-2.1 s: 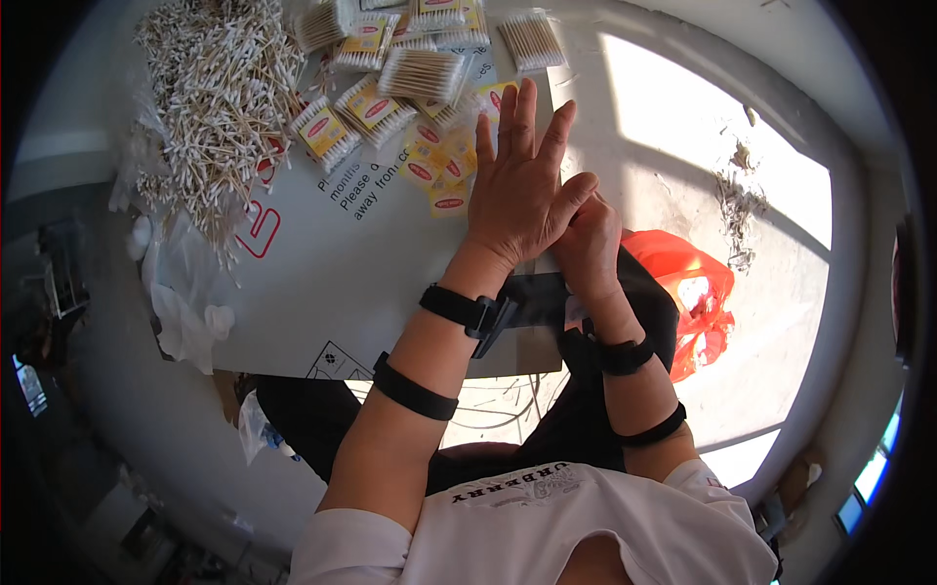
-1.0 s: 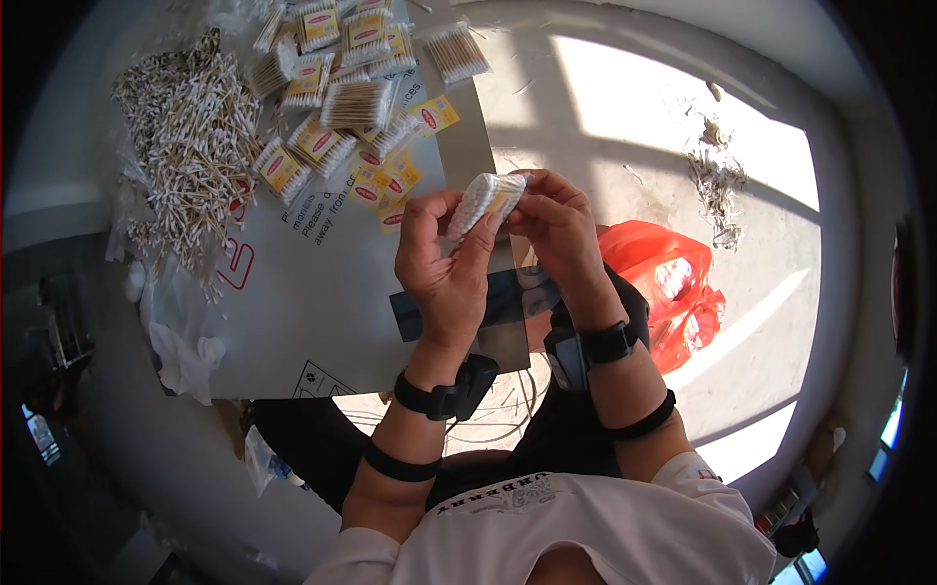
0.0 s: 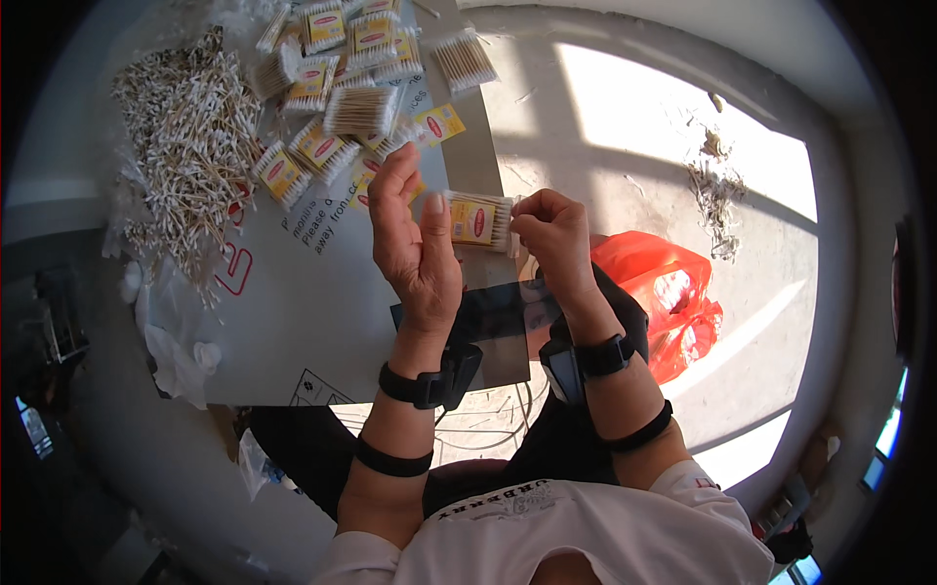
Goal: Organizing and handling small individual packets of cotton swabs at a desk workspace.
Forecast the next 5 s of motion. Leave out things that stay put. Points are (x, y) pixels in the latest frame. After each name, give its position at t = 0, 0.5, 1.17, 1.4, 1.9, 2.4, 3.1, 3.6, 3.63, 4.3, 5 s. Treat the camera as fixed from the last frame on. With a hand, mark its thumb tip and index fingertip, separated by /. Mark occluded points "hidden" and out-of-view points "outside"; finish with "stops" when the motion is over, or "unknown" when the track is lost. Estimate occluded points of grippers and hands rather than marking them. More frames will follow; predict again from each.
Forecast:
cotton swab packet with yellow label: (477, 221) (487, 223) (500, 225) (492, 224) (477, 222) (463, 221) (499, 223) (488, 218) (487, 217) (476, 210) (297, 132)
left hand: (440, 196)/(412, 156) (557, 185)/(519, 122) (512, 163)/(487, 128) (525, 157)/(485, 119) (543, 172)/(507, 118) (416, 184)/(407, 176) (548, 234)/(519, 208) (528, 218)/(507, 205) (527, 217)/(506, 206) (472, 185)/(454, 196) (340, 54)/(327, 37)
right hand: (515, 219)/(513, 218) (508, 208)/(512, 215) (514, 216)/(515, 218) (511, 214)/(506, 221) (515, 212)/(507, 209) (501, 207)/(505, 213) (517, 197)/(512, 192) (513, 197)/(509, 195) (512, 197)/(509, 195) (518, 194)/(515, 199) (505, 195)/(502, 198)

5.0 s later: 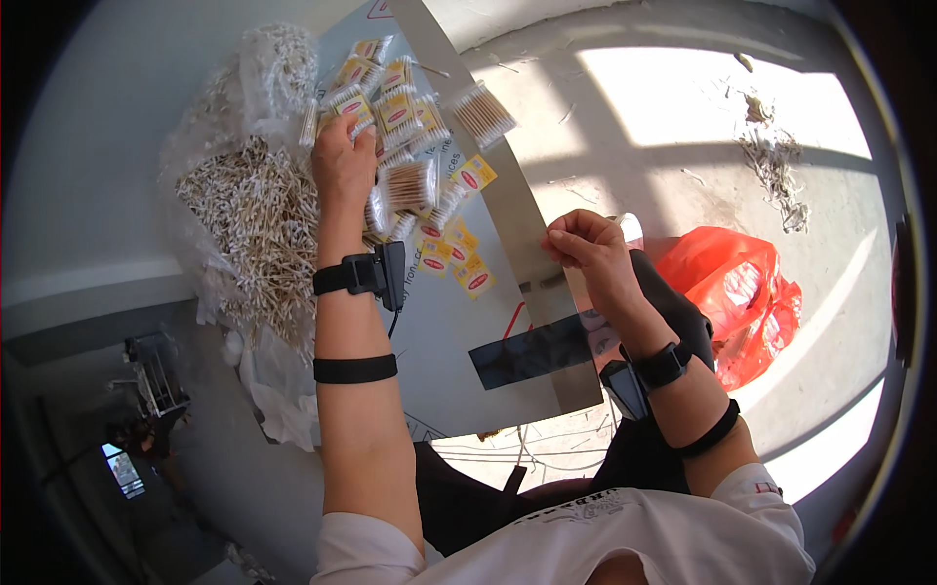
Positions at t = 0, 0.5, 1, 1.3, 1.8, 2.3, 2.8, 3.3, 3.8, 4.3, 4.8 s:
cotton swab packet with yellow label: (395, 110) (374, 130) (492, 249) (520, 262) (548, 272) (545, 268) (542, 263) (539, 259) (517, 255) (529, 257) (530, 259)
left hand: (374, 132)/(358, 119) (376, 115)/(368, 107) (461, 235)/(456, 222) (466, 236)/(447, 207) (544, 211)/(516, 166) (561, 208)/(531, 177) (561, 196)/(522, 170) (526, 208)/(521, 189) (472, 237)/(494, 259) (493, 247)/(507, 260) (485, 234)/(504, 262)
right hand: (552, 232)/(550, 235) (549, 230)/(548, 235) (540, 232)/(532, 233) (551, 245)/(555, 249) (554, 245)/(561, 250) (557, 240)/(566, 247) (555, 239)/(562, 242) (543, 239)/(554, 243) (550, 216)/(551, 243) (559, 211)/(563, 241) (561, 208)/(562, 240)

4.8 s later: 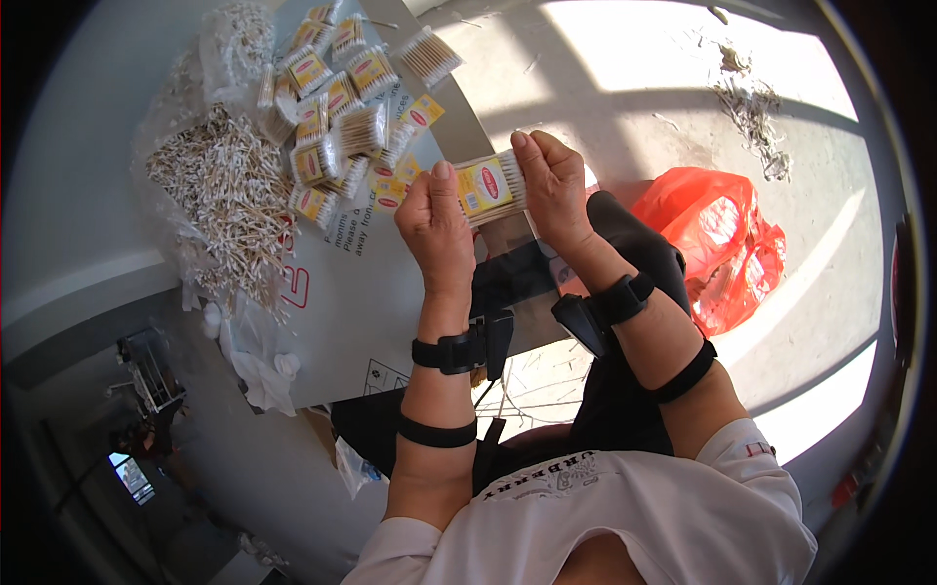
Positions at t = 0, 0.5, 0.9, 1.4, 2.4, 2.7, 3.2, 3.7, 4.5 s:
cotton swab packet with yellow label: (485, 187) (495, 181) (492, 187) (506, 180) (505, 174) (490, 183) (503, 191) (496, 194) (483, 198)
left hand: (436, 163)/(458, 191) (479, 187)/(482, 201) (461, 172)/(468, 186) (537, 182)/(507, 191) (475, 151)/(477, 183) (476, 150)/(473, 166) (474, 142)/(451, 116) (497, 146)/(480, 100) (486, 181)/(479, 173)
right hand: (514, 135)/(519, 168) (531, 130)/(515, 158) (523, 133)/(505, 158) (526, 132)/(504, 153) (536, 119)/(514, 137) (519, 127)/(501, 154) (505, 152)/(516, 175) (509, 154)/(516, 175) (502, 161)/(505, 174)

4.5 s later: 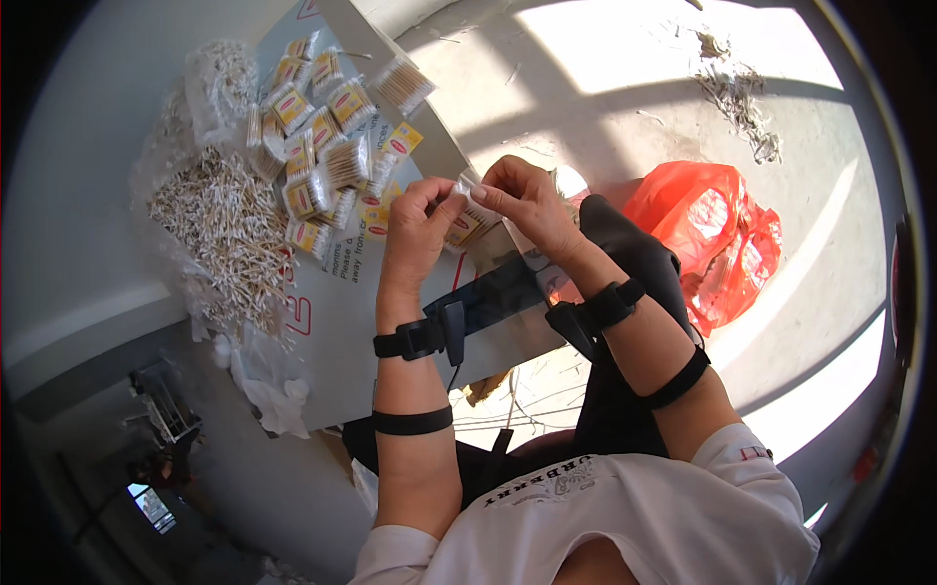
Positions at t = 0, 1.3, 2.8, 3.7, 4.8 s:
cotton swab packet with yellow label: (467, 218) hidden hidden (487, 203) (522, 206)
left hand: (468, 201)/(461, 193) (499, 169)/(454, 135) (490, 162)/(447, 128) (490, 213)/(469, 205) (504, 185)/(499, 207)
right hand: (480, 180)/(486, 191) (482, 184)/(498, 204) (496, 195)/(506, 213) (511, 162)/(497, 190) (495, 186)/(490, 212)

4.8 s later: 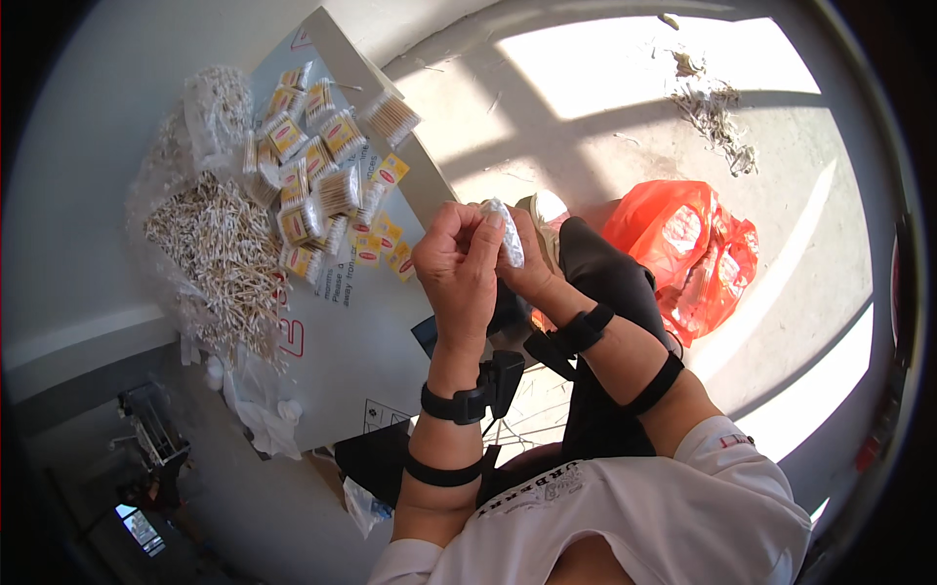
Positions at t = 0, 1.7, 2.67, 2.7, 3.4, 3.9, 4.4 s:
cotton swab packet with yellow label: (502, 233) (467, 246) hidden hidden (462, 238) (493, 208) (498, 215)
left hand: (486, 214)/(482, 234) (439, 197)/(409, 169) (480, 202)/(446, 168) (480, 202)/(446, 168) (420, 227)/(437, 237) (529, 225)/(490, 206) (533, 225)/(495, 212)
right hand: (477, 214)/(474, 239) (468, 219)/(494, 238) (481, 221)/(492, 238) (480, 224)/(492, 241) (487, 195)/(491, 220) (501, 177)/(477, 206) (500, 181)/(477, 211)

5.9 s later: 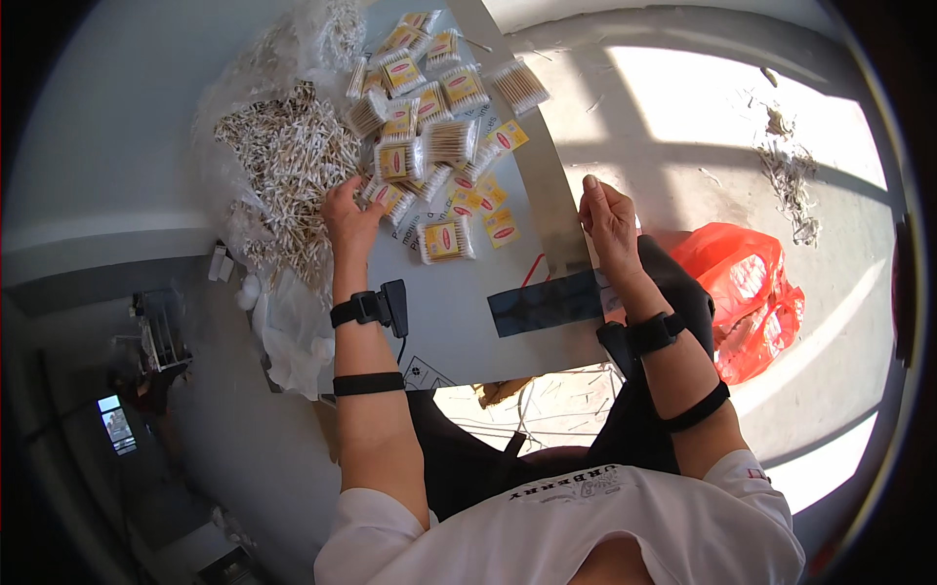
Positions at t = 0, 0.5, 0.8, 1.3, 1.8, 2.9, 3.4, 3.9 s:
cotton swab packet with yellow label: (387, 197) (357, 220) (506, 210) hidden hidden hidden hidden (567, 245)
left hand: (376, 198)/(355, 185) (356, 218)/(348, 218) (488, 211)/(477, 203) (552, 162)/(538, 146) (576, 164)/(554, 137) (564, 195)/(536, 159) (587, 191)/(556, 152) (547, 173)/(534, 150)
right hand: (589, 177)/(585, 216) (585, 179)/(585, 215) (584, 180)/(561, 208) (571, 207)/(578, 220) (570, 212)/(578, 226) stops

